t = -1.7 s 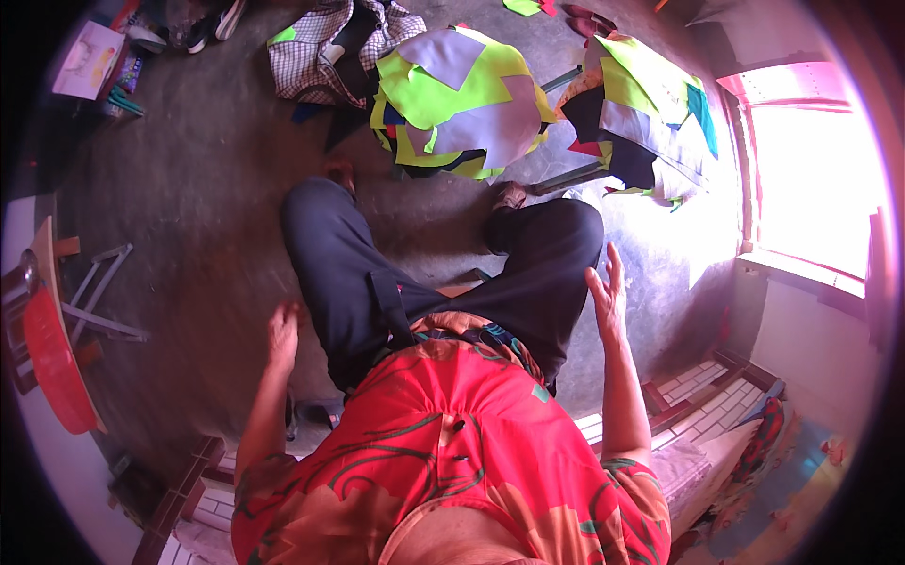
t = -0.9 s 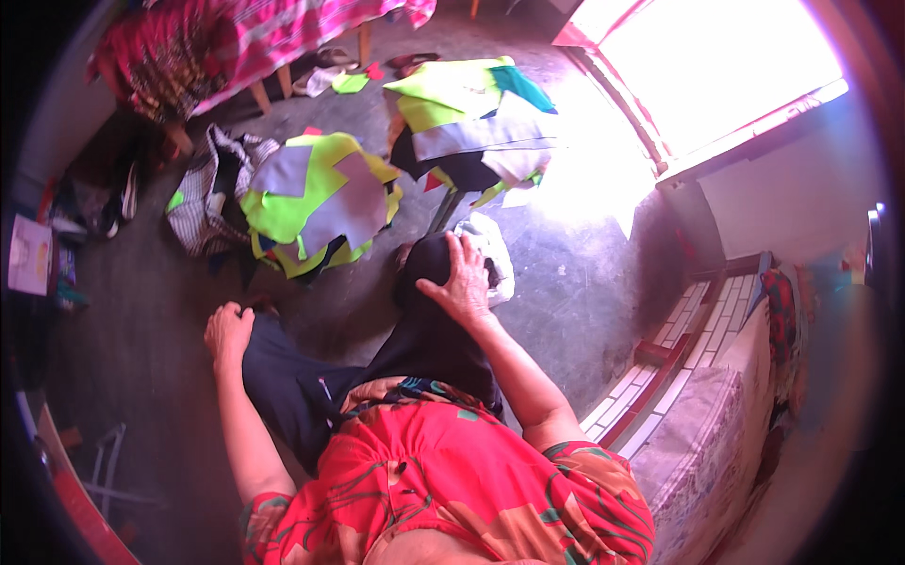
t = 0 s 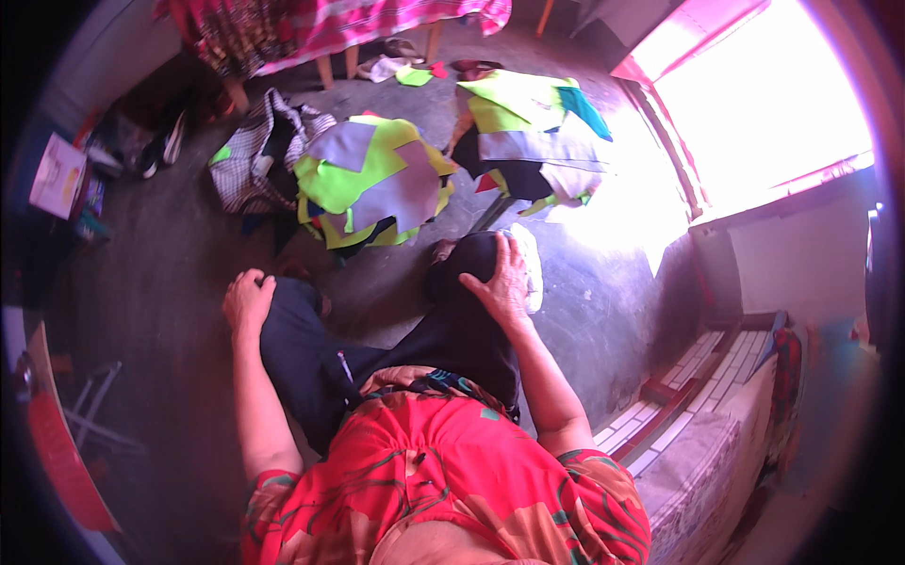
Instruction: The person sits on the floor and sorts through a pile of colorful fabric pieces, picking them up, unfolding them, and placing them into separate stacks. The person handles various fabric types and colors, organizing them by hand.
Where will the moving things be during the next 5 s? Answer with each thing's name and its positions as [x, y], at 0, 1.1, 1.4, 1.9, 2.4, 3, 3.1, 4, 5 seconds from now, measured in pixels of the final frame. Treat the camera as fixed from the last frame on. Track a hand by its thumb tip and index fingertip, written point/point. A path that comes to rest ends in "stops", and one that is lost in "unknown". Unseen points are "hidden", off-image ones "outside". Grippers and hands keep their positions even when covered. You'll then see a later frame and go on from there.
right hand: [465, 279]/[504, 235] [413, 266]/[417, 255] [410, 267]/[412, 256] [409, 263]/[413, 258] [412, 266]/[414, 253] stops

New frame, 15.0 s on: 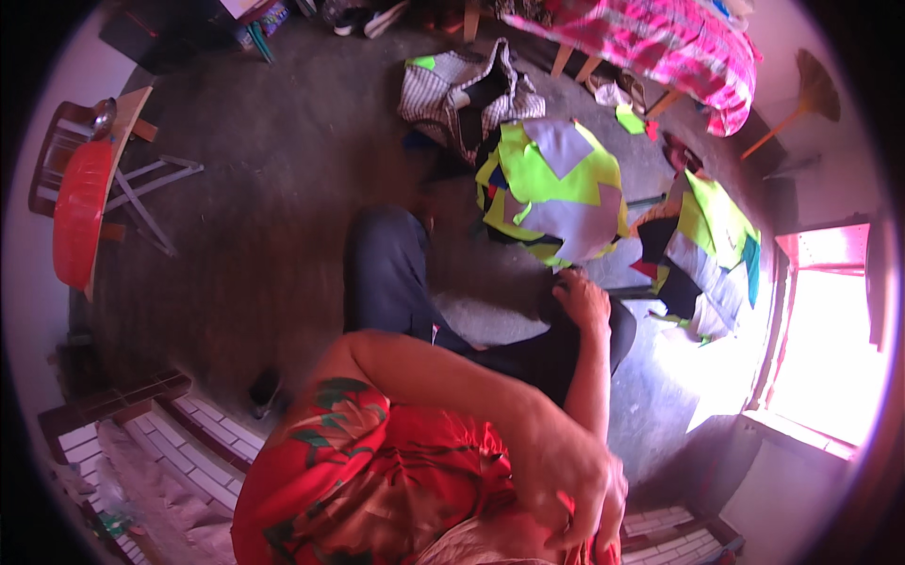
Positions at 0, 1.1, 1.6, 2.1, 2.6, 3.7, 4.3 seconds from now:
wooden stool with green legs: hidden [468, 366] [465, 369] [476, 365] [475, 360] [478, 355] [484, 356]
left hand: [549, 538]/[544, 546] [510, 210]/[513, 204] [517, 203]/[519, 199] [524, 207]/[522, 203] [532, 220]/[531, 212] [556, 244]/[552, 232] [542, 228]/[543, 216]
right hand: [558, 291]/[565, 273] [473, 379]/[463, 363] [466, 379]/[460, 370] [450, 376]/[451, 373] [452, 377]/[450, 374] [451, 377]/[450, 374] [659, 226]/[658, 213]

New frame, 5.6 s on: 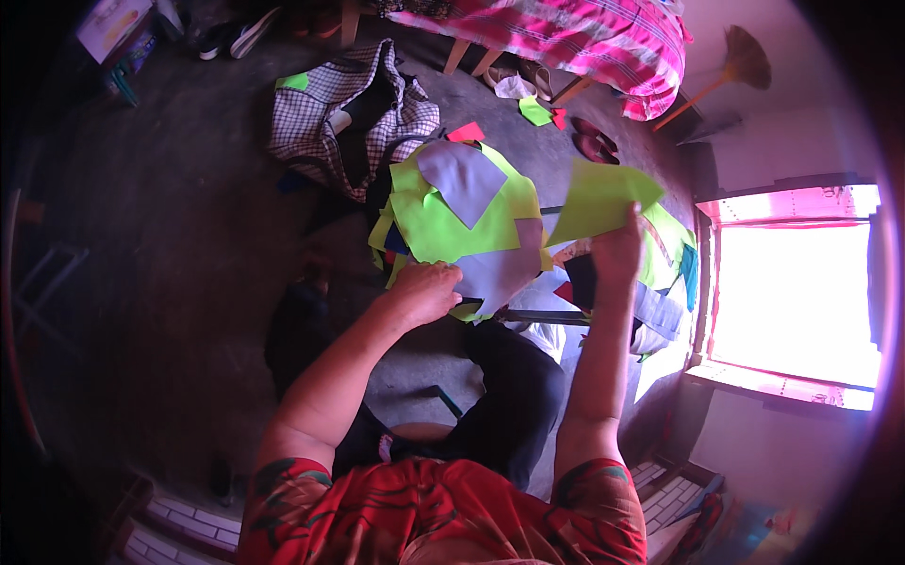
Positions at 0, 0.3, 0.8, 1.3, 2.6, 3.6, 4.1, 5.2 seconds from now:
neon yellow-green fabric piece: [601, 199] [602, 182] [497, 184] stops
long grey fabric strip: [656, 311] [656, 311] [656, 311] [656, 311] [654, 307] [661, 300] [514, 247] [455, 229]
left hand: [455, 298]/[452, 281] [453, 297]/[449, 281] [444, 298]/[441, 284] [439, 295]/[436, 276] [438, 296]/[436, 278] [434, 296]/[432, 281] [436, 301]/[427, 289] [430, 315]/[419, 308]
right hand: [637, 208]/[617, 189] [596, 188]/[595, 178] [458, 214]/[481, 183] [529, 259]/[546, 222] [643, 297]/[644, 291] [658, 277]/[654, 276] [459, 194]/[466, 205] [516, 273]/[521, 234]

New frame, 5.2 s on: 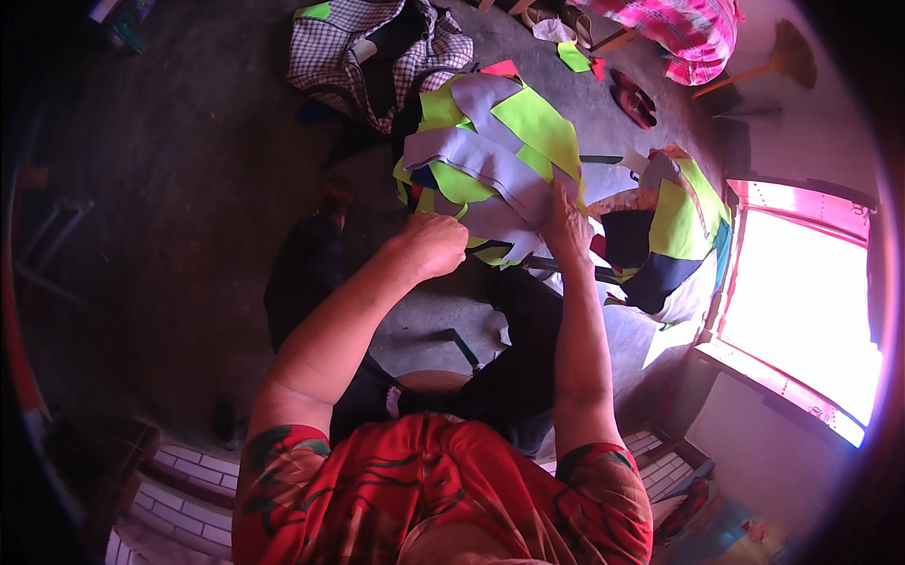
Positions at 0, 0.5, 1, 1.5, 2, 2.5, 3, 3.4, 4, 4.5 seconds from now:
long grey fabric strip: [488, 167] [488, 165] [481, 169] [490, 174] [515, 189] stops
off-white fabric piece: [689, 295] [689, 295] [689, 295] [689, 295] [689, 295] [699, 282] [706, 306] [694, 279] [476, 158] [473, 156]
left hand: [456, 257]/[445, 248] [452, 261]/[443, 248] [455, 258]/[447, 246] [448, 261]/[443, 247] [447, 256]/[443, 241] [444, 251]/[444, 232] [445, 247]/[447, 229] [449, 250]/[445, 235] [452, 258]/[441, 249] [448, 259]/[437, 251]
right hand: [548, 220]/[558, 180] [544, 219]/[556, 181] [558, 212]/[557, 199] [531, 232]/[550, 210] [555, 233]/[551, 214] [678, 263]/[708, 281] [705, 303]/[694, 306] [676, 291]/[706, 287] [448, 207]/[453, 169] [456, 221]/[466, 166]

